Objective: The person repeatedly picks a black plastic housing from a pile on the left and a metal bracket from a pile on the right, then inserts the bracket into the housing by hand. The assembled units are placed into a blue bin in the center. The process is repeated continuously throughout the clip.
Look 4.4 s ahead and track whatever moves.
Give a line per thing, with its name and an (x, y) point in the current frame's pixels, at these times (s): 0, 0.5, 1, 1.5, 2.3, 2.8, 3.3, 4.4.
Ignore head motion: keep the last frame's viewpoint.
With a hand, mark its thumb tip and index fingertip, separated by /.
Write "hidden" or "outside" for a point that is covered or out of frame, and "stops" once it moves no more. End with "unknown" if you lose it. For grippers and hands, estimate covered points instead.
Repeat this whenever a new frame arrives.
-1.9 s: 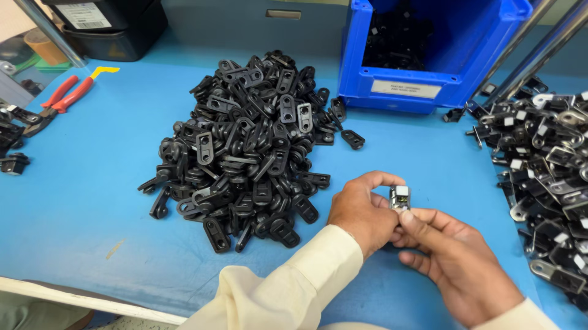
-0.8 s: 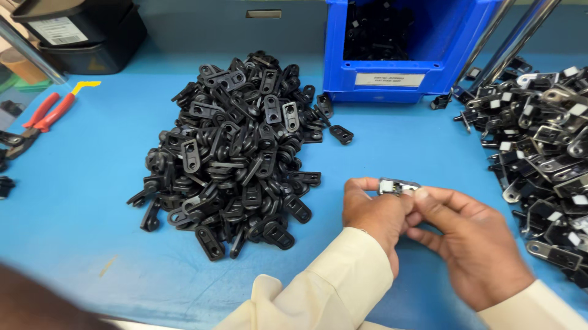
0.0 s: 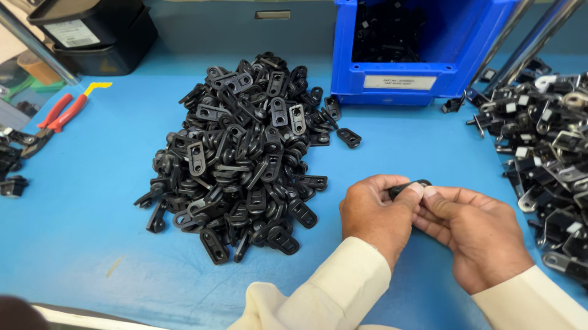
black housing with metal bracket: (409, 189) (440, 200) (449, 213) (462, 209) (463, 201) (459, 218) (442, 234) hidden
left hand: (416, 188)/(406, 185) (434, 186)/(442, 195) (449, 210)/(441, 204) (463, 221)/(454, 202) (461, 193)/(461, 210) (456, 223)/(450, 224) (438, 218)/(438, 228) (368, 162)/(357, 163)
right hand: (432, 192)/(421, 196) (460, 194)/(451, 187) (467, 220)/(458, 206) (482, 213)/(468, 212) (480, 211)/(470, 217) (470, 236)/(464, 239) (453, 214)/(439, 209) (486, 158)/(494, 137)

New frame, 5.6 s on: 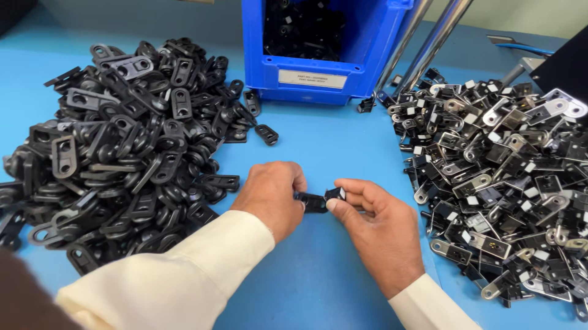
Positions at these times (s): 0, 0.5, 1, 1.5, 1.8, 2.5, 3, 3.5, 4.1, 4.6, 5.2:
black plastic housing: (311, 202) (303, 195) (312, 195) (313, 192) (302, 187) (302, 201) (301, 203) (301, 208) (296, 198) (302, 202) (295, 194)
metal bracket with white pad: (336, 195) (314, 192) (317, 194) (317, 183) (312, 185) (309, 196) (308, 200) (303, 204) (300, 196) (299, 198) (294, 191)
left hand: (296, 206)/(297, 196) (297, 193)/(301, 187) (300, 193)/(293, 187) (305, 192)/(294, 169) (310, 190)/(285, 174) (290, 207)/(285, 188) (311, 217)/(295, 201) (288, 210)/(274, 184) (290, 212)/(284, 184) (301, 213)/(301, 187) (300, 202)/(295, 177)
right hand: (331, 207)/(338, 184) (314, 201)/(317, 176) (315, 203)/(306, 184) (316, 190)/(320, 175) (317, 188)/(314, 182) (309, 196)/(312, 189) (311, 199)/(310, 193) (307, 203)/(307, 198) (302, 196)/(305, 189) (315, 199)/(314, 209) (313, 208)/(306, 202)

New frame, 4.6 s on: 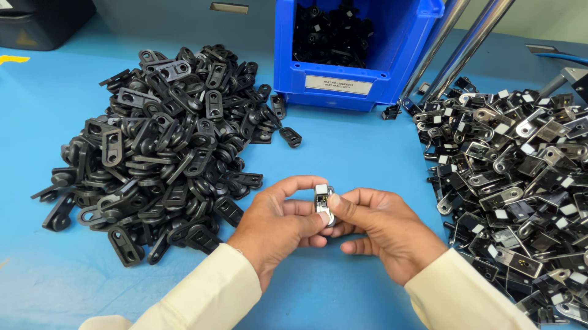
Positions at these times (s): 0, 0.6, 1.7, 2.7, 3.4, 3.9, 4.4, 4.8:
black plastic housing: (325, 205) (319, 197) (312, 200) (329, 208) (316, 209) (328, 209) (330, 220) (330, 206)
metal bracket with white pad: (322, 201) (318, 193) (314, 197) (329, 204) (317, 204) (326, 205) (332, 225) (335, 211)
left hand: (325, 215)/(325, 190) (323, 204)/(319, 180) (319, 208)/(313, 185) (332, 222)/(331, 197) (324, 215)/(321, 193) (336, 216)/(328, 191) (334, 233)/(326, 215) (341, 211)/(324, 210)
right hand: (338, 202)/(336, 213) (336, 211)/(329, 205) (328, 217)/(326, 210) (337, 219)/(338, 227) (338, 227)/(337, 212) (348, 219)/(341, 227) (341, 228)/(346, 235) (360, 214)/(355, 205)

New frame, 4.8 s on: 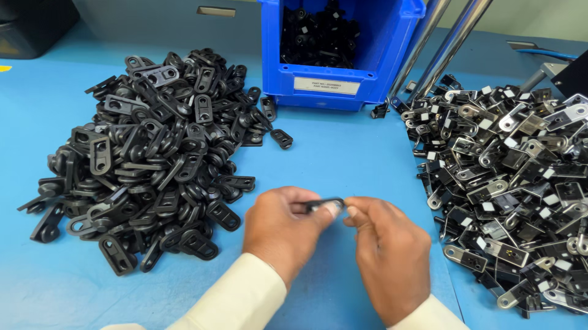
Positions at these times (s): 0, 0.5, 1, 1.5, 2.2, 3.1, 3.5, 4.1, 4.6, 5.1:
black plastic housing: (323, 204) (332, 202) (332, 196) (337, 201) (322, 225) hidden hidden hidden hidden hidden
metal bracket with white pad: (328, 208) (337, 205) (340, 195) (341, 198) (322, 219) hidden hidden hidden hidden hidden
black plastic housing: (281, 138) (281, 138) (281, 138) (281, 138) (281, 138) (299, 140) (310, 188) (322, 235) (328, 234) (328, 229)
metal bracket with white pad: (379, 111) (379, 111) (379, 111) (379, 111) (379, 111) (380, 110) (366, 167) (357, 189) (337, 221) (339, 222)
left hand: (335, 208)/(317, 208) (341, 201)/(329, 202) (339, 193)/(326, 196) (343, 221)/(329, 180) (320, 241)/(320, 218) (293, 153)/(288, 140) (313, 193)/(303, 184) (315, 224)/(305, 227) (317, 218)/(312, 225) (316, 221)/(319, 231)
right hand: (352, 210)/(348, 201) (351, 204)/(343, 212) (356, 206)/(345, 213) (362, 197)/(355, 197) (338, 216)/(333, 220) (382, 121)/(388, 97) (382, 162)/(377, 151) (359, 197)/(360, 183) (335, 227)/(341, 210) (336, 229)/(341, 203)

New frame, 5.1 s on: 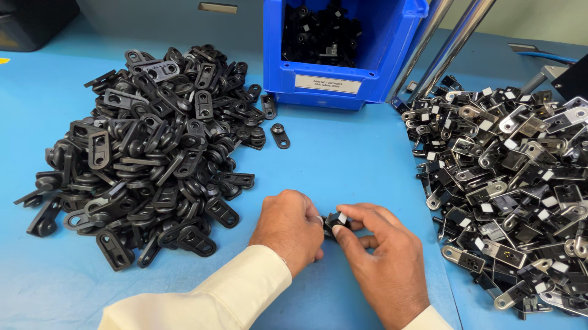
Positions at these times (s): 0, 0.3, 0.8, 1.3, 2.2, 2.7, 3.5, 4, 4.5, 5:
black plastic housing: (327, 228) (331, 237) (329, 227) (328, 218) (322, 217) (325, 224) (322, 225) (326, 209) (302, 198) (316, 201)
metal bracket with white pad: (338, 221) (337, 228) (335, 222) (333, 216) (329, 212) (322, 216) (322, 219) (324, 203) (301, 193) (312, 196)
left hand: (316, 220)/(318, 230) (314, 216)/(316, 225) (321, 232)/(325, 224) (330, 229)/(310, 205) (330, 234)/(318, 205) (327, 231)/(323, 204) (324, 230)/(322, 207) (326, 221)/(322, 196) (310, 202)/(293, 183) (320, 206)/(302, 192)
right hand: (336, 228)/(340, 202) (338, 241)/(333, 212) (333, 225)/(335, 212) (340, 214)/(337, 210) (326, 212)/(329, 207) (334, 208)/(335, 225) (340, 217)/(341, 223) (338, 216)/(332, 230) (332, 232)/(333, 214) (334, 216)/(324, 217)

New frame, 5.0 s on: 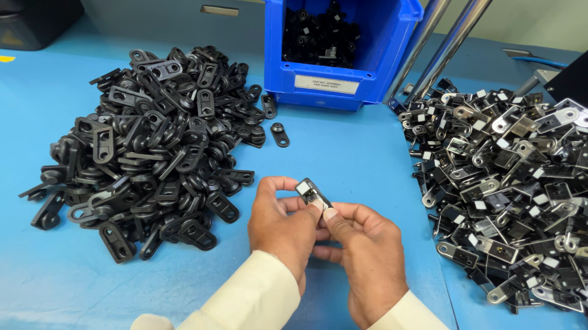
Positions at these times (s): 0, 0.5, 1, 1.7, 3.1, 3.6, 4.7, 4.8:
black plastic housing: (314, 196) (330, 206) (329, 200) (334, 192) hidden hidden hidden hidden
metal bracket with white pad: (311, 193) (333, 206) (338, 205) (331, 191) hidden hidden hidden hidden
black plastic housing: (280, 135) (280, 135) (280, 135) (280, 135) (304, 166) (308, 209) stops
left hand: (319, 202)/(301, 189) (322, 197)/(323, 197) (340, 199)/(329, 193) (317, 193)/(323, 186) (297, 165)/(299, 151) (303, 212)/(307, 192) (306, 210)/(300, 196) (304, 210)/(300, 202)
right hand: (332, 212)/(323, 213) (348, 194)/(342, 209) (349, 208)/(347, 198) (349, 187)/(344, 197) (396, 134)/(392, 125) (401, 149)/(390, 146) (361, 203)/(369, 179) (359, 207)/(372, 182)

